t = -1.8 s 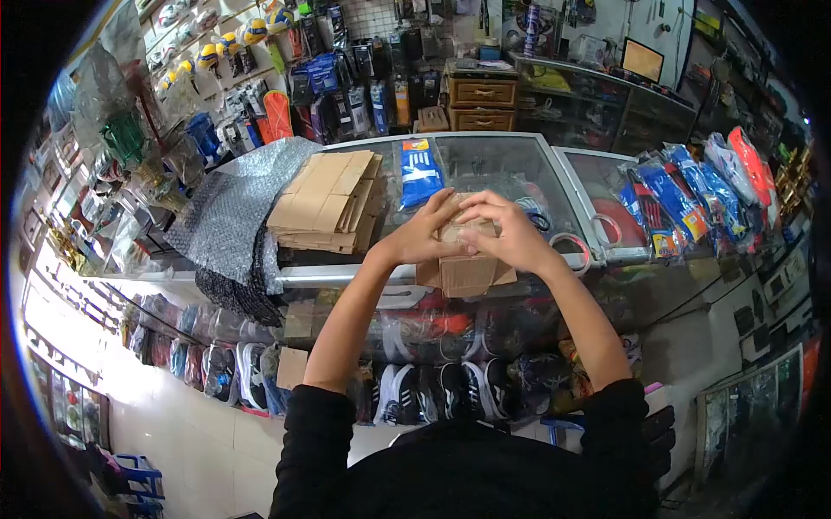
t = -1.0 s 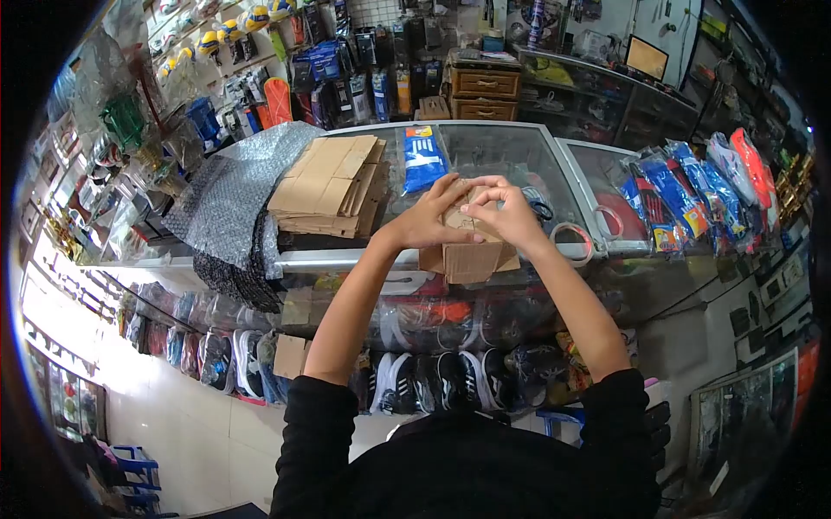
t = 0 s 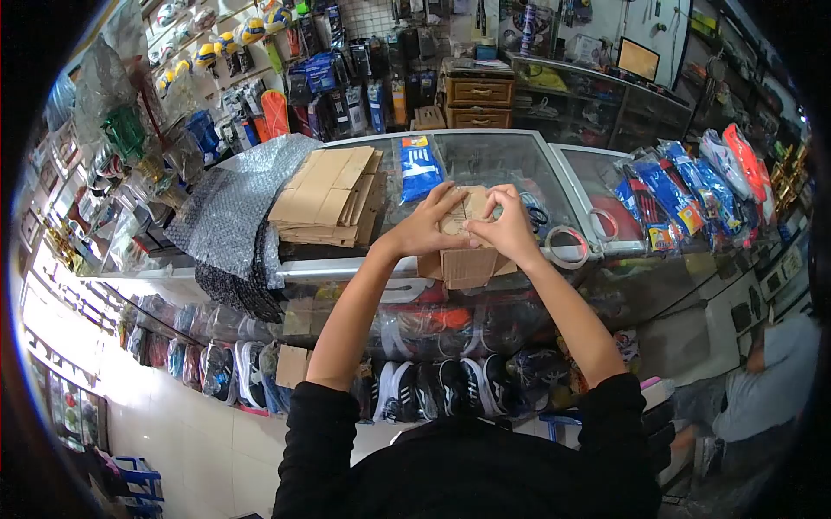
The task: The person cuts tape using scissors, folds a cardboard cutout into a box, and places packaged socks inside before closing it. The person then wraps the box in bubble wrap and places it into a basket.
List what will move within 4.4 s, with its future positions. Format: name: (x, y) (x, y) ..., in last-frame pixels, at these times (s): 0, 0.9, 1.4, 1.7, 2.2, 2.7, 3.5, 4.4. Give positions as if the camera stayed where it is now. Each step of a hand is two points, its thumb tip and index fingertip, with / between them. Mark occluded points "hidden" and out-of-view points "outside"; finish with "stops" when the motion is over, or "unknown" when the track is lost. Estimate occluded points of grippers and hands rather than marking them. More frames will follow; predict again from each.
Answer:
small brown cardboard box: (467, 241) (467, 222) (472, 182) (479, 210) (478, 219) (477, 213) (501, 195) (502, 191)
left hand: (470, 249)/(459, 191) (466, 217)/(445, 179) (455, 183)/(439, 166) (467, 240)/(445, 201) (445, 222)/(435, 211) (480, 246)/(463, 207) (506, 219)/(481, 169) (395, 219)/(380, 190)
right hand: (468, 222)/(485, 216) (463, 220)/(485, 190) (478, 217)/(502, 170) (483, 253)/(509, 213) (513, 214)/(520, 190) (488, 212)/(497, 190) (510, 197)/(520, 168) (411, 216)/(405, 195)

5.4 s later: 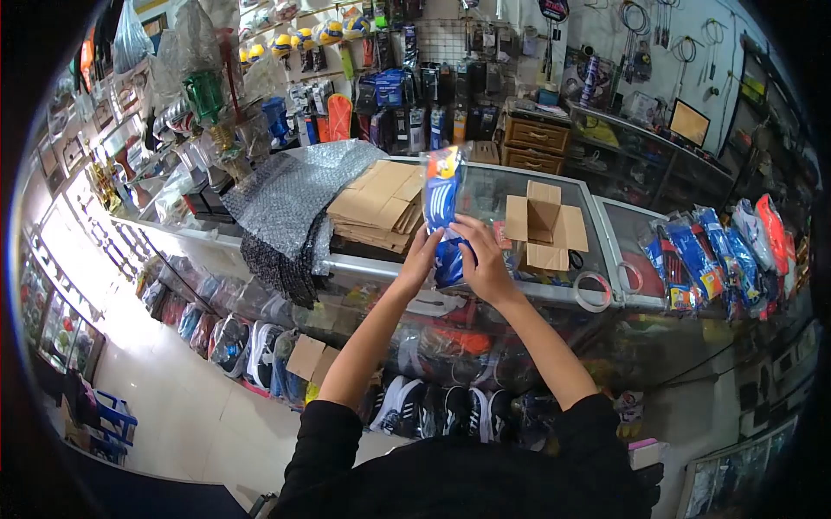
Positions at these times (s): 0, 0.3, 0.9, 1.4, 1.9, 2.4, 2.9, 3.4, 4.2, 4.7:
blue socks in plastic package: (444, 214) (447, 208) (459, 217) (465, 244) (465, 258) (458, 254) (459, 257) (451, 253) (473, 220) (552, 219)
left hand: (441, 232)/(438, 223) (434, 231)/(421, 198) (451, 251)/(459, 230) (449, 304)/(459, 259) (452, 266)/(447, 259) (448, 284)/(447, 250) (449, 251)/(439, 244) (446, 274)/(447, 233) (467, 219)/(469, 232) (532, 221)/(496, 207)
right hand: (462, 245)/(454, 224) (467, 243)/(471, 216) (472, 226)/(469, 215) (467, 297)/(468, 271) (483, 275)/(487, 255) (463, 287)/(459, 258) (472, 265)/(480, 240) (453, 266)/(449, 237) (481, 227)/(497, 197) (547, 205)/(565, 192)

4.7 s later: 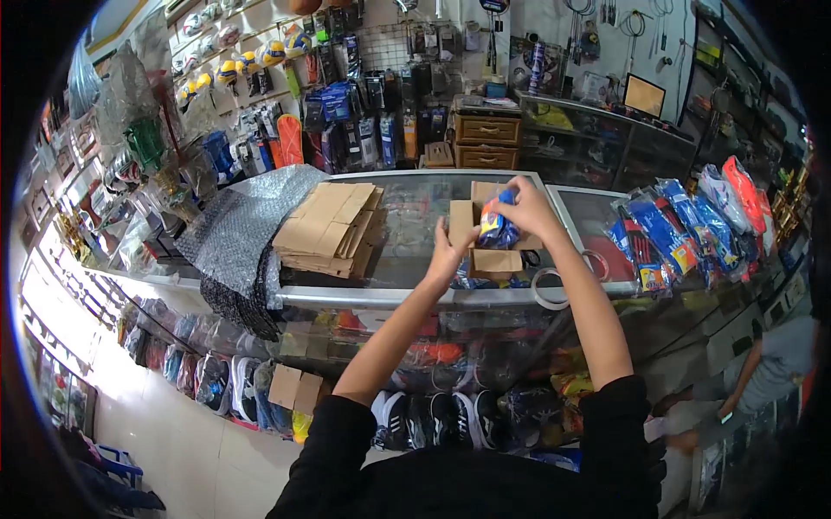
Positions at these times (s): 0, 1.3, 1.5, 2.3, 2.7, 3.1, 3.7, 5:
small brown cardboard box: (493, 244) (424, 256) (427, 255) (427, 254) (426, 260) stops
blue socks in plastic package: (497, 221) (422, 261) (425, 252) (425, 252) (425, 252) hidden hidden hidden
left hand: (475, 226)/(440, 215) (405, 255)/(413, 258) (404, 257)/(412, 260) (413, 268)/(411, 249) (414, 266)/(409, 247) (419, 255)/(418, 222) (421, 259)/(418, 225) (436, 269)/(430, 226)
right hand: (490, 208)/(510, 190) (424, 260)/(438, 250) (451, 314)/(436, 259) (427, 259)/(453, 192) (430, 251)/(441, 200) (436, 250)/(436, 218) (437, 247)/(441, 227) (434, 251)/(433, 231)

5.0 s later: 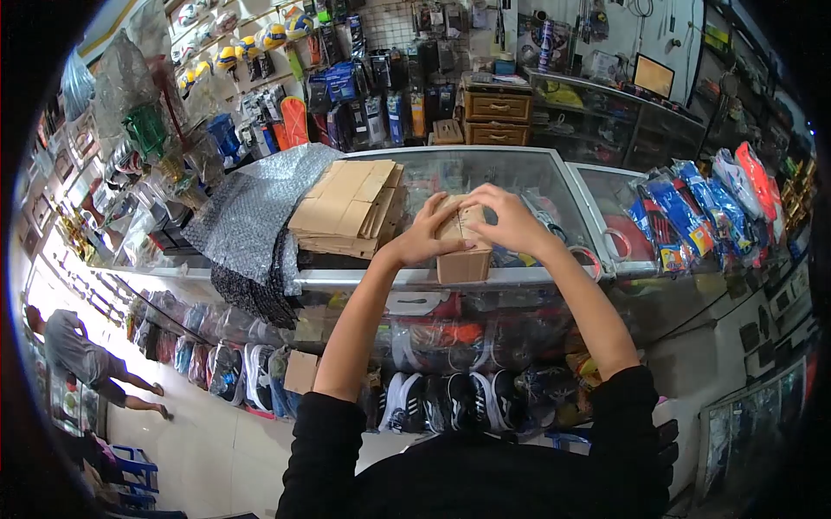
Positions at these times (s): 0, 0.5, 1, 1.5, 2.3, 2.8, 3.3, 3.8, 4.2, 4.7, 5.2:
small brown cardboard box: (462, 240) (460, 241) (463, 243) (462, 241) (462, 240) (461, 236) (508, 212) (556, 195) stops
left hand: (467, 248)/(458, 203) (457, 253)/(463, 205) (469, 250)/(460, 202) (468, 251)/(457, 200) (470, 254)/(456, 201) (459, 234)/(427, 189) (504, 216)/(483, 180) (554, 227)/(554, 194) (560, 221)/(556, 188) (559, 223)/(558, 187) (453, 253)/(449, 205)
right hand: (467, 229)/(465, 208) (433, 249)/(441, 240) (453, 224)/(463, 224) (460, 226)/(467, 227) (454, 226)/(478, 199) (461, 232)/(482, 203) (511, 219)/(530, 184) (560, 189)/(570, 178) (561, 213)/(561, 188) (562, 214)/(562, 190) (469, 240)/(461, 202)

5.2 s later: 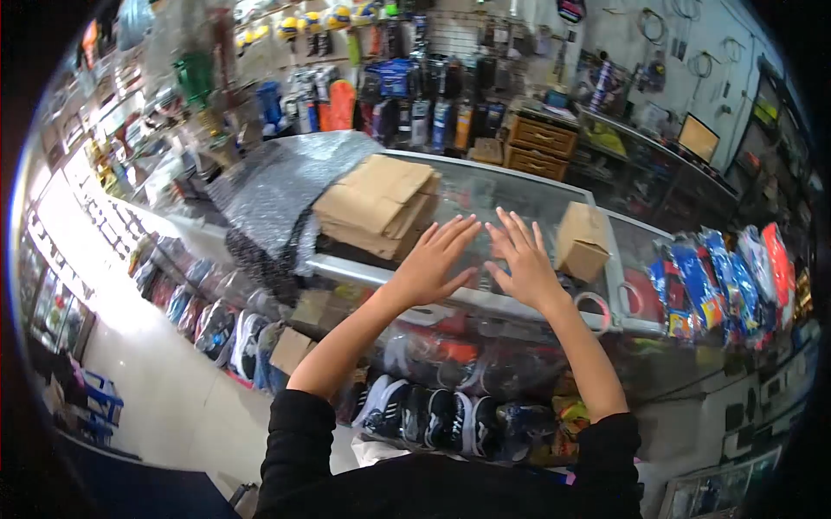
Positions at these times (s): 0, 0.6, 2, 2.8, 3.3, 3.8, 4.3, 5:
small brown cardboard box: (582, 241) (582, 241) (582, 241) (582, 241) (582, 241) (585, 242) (585, 235) (500, 262)
clear bubble wrap sheet: (283, 189) (272, 182) (402, 201) (479, 260) (498, 230) stops
left hand: (472, 273)/(479, 225) (274, 217)/(269, 197) (383, 236)/(384, 199) (471, 287)/(480, 268) (491, 270)/(504, 248) (577, 243)/(571, 227) (511, 254)/(510, 214) (458, 294)/(434, 233)
right hand: (490, 264)/(491, 225) (275, 237)/(275, 219) (472, 180)/(467, 174) (500, 263)/(510, 245) (561, 243)/(571, 227) (598, 237)/(603, 230) (592, 240)/(602, 228) (505, 261)/(496, 244)

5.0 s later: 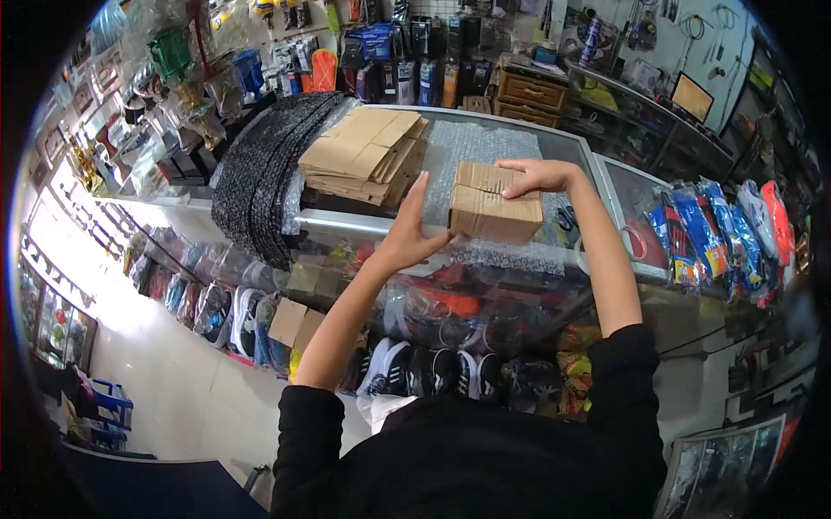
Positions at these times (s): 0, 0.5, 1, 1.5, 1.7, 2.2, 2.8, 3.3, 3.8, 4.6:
small brown cardboard box: (496, 202) (492, 204) (496, 214) (494, 195) (491, 193) (490, 196) (499, 194) (494, 198) (500, 185) (500, 177)
clear bubble wrap sheet: (483, 175) (482, 185) (486, 183) (486, 180) (479, 180) (480, 181) (493, 192) (489, 196) (498, 190) (497, 180)
left hand: (454, 235)/(425, 173) (463, 258)/(466, 242) (476, 248)/(475, 239) (486, 184)/(477, 185) (483, 177)/(473, 181) (475, 157)/(473, 154) (479, 205)/(477, 169) (478, 165)/(472, 134) (471, 203)/(461, 202) (486, 167)/(500, 164)
right hand: (502, 197)/(491, 182) (503, 193)/(508, 187) (516, 233)/(510, 200) (519, 177)/(514, 167) (525, 214)/(511, 181) (511, 208)/(501, 174) (516, 195)/(513, 138) (494, 200)/(493, 162) (510, 158)/(499, 174) (531, 165)/(536, 148)

